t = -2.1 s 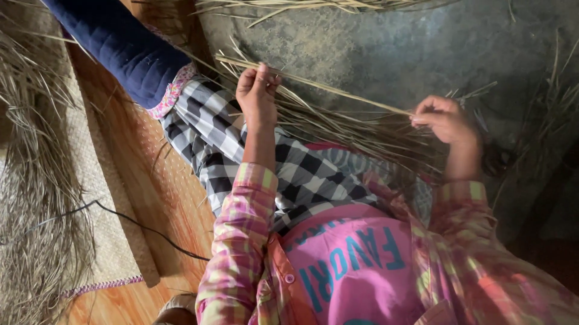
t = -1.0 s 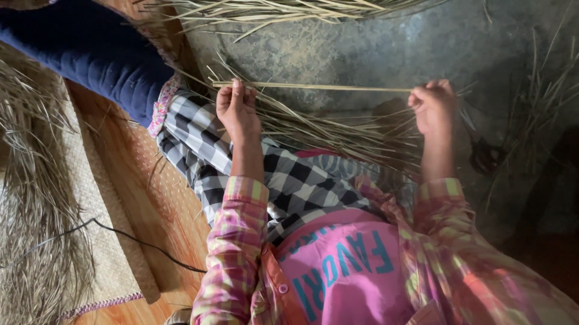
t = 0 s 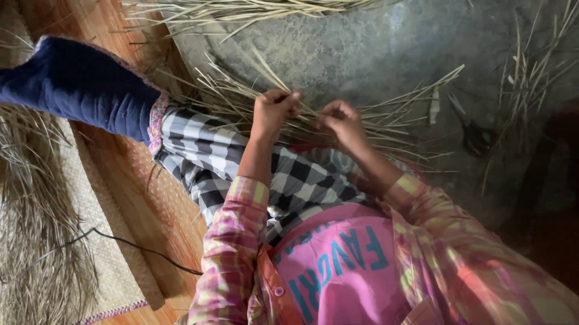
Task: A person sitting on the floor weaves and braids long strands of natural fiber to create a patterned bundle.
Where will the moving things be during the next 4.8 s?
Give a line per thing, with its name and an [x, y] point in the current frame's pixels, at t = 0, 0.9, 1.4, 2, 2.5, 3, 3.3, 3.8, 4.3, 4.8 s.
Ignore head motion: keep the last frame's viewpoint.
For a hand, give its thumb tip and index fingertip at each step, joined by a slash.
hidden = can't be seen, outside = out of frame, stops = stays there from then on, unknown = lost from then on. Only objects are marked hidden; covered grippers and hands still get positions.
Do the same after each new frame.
long folded fiber strand: [282, 87] [367, 46] [383, 23] [383, 23] [368, 1] [367, 5] [325, 56] [264, 50] [271, 59] [251, 61]
left hand: [298, 94]/[294, 97] [263, 86]/[255, 72] [266, 89]/[263, 81] [274, 100]/[274, 94] [286, 105]/[288, 93] [292, 107]/[291, 96] [290, 110]/[294, 99] [291, 104]/[289, 99] [247, 81]/[245, 81] [300, 113]/[296, 104]
right hand: [318, 118]/[323, 111] [394, 69]/[397, 58] [344, 137]/[343, 133] [347, 110]/[350, 108] [392, 57]/[396, 33] [388, 54]/[391, 51] [329, 79]/[332, 80] [294, 123]/[296, 119] [314, 128]/[316, 125] [314, 122]/[314, 119]

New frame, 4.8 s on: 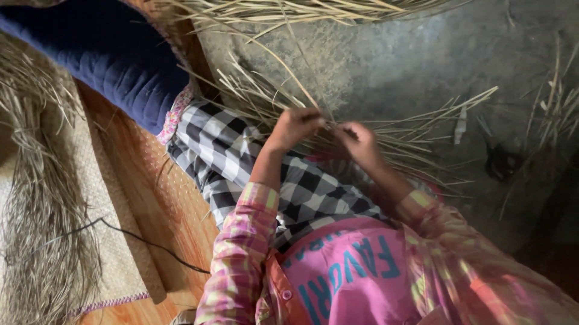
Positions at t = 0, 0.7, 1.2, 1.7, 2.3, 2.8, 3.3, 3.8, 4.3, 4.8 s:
long folded fiber strand: [289, 72] [192, 38] [197, 10] [340, 14] [335, 55] [331, 53] [350, 56] [323, 48] [291, 36] [296, 49]
thick bundle of straw fibers: [335, 9] [335, 9] outside [340, 19] [359, 23] [350, 28] [353, 29] [354, 32] [387, 21] [387, 21]
left hand: [325, 124]/[321, 114] [266, 85]/[274, 85] [258, 86]/[263, 83] [319, 94]/[316, 87] [308, 96]/[310, 96] [314, 99]/[318, 94] [319, 100]/[325, 92] [307, 96]/[311, 88] [300, 86]/[298, 86] [296, 88]/[297, 89]
right hand: [336, 133]/[337, 130] [341, 40]/outside [340, 11]/outside [349, 23]/[353, 16] [363, 35]/[363, 30] [362, 35]/[365, 26] [361, 35]/[364, 27] [372, 39]/[370, 19] [326, 112]/[326, 95] [365, 104]/[363, 99]

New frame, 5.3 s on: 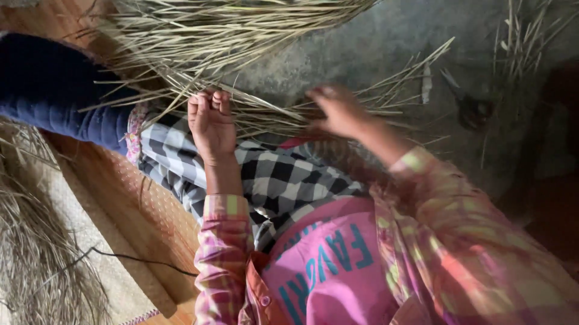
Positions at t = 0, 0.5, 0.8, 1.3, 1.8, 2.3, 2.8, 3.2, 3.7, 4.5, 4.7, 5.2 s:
long folded fiber strand: [185, 79] [185, 87] [183, 71] [206, 74] [198, 72] [191, 66] [135, 88] [118, 56] [138, 43] [249, 34] [266, 43] [275, 96]
thick bundle of straw fibers: [267, 23] [267, 23] [267, 23] [267, 23] [267, 23] [267, 23] [267, 23] outside outside outside stops
thin bundle of straw fibers: [299, 117] [304, 109] [308, 106] [331, 123] [357, 151] [454, 158] stops
left hand: [199, 98]/[200, 97] [204, 103]/[203, 101] [214, 101]/[212, 101] [232, 103]/[226, 102] [230, 104]/[226, 106] [231, 104]/[229, 105] [202, 114]/[202, 113] [212, 107]/[212, 104] [224, 102]/[226, 98] [266, 112]/[267, 113] [261, 119]/[265, 118] [259, 170]/[257, 164]
right hand: [310, 125]/[304, 92] [329, 119]/[323, 99] [329, 112]/[331, 98] [347, 135]/[354, 128] [360, 147]/[359, 153] [388, 166]/[390, 166] [333, 30]/outside outside unknown

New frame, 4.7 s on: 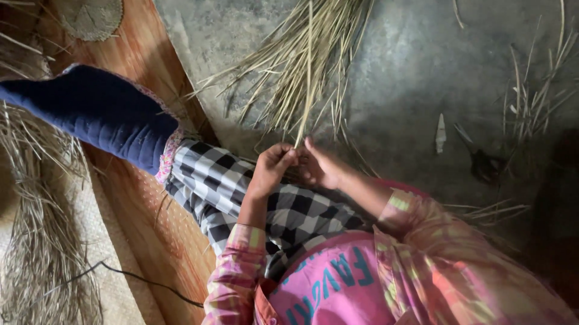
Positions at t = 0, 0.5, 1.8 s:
long folded fiber strand: [309, 90] [309, 135] [310, 158]
left hand: [292, 153]/[296, 153] [283, 199]/[282, 193] [253, 245]/[255, 242]
right hand: [307, 138]/[297, 153] [311, 121]/[312, 122] [343, 102]/[342, 101]

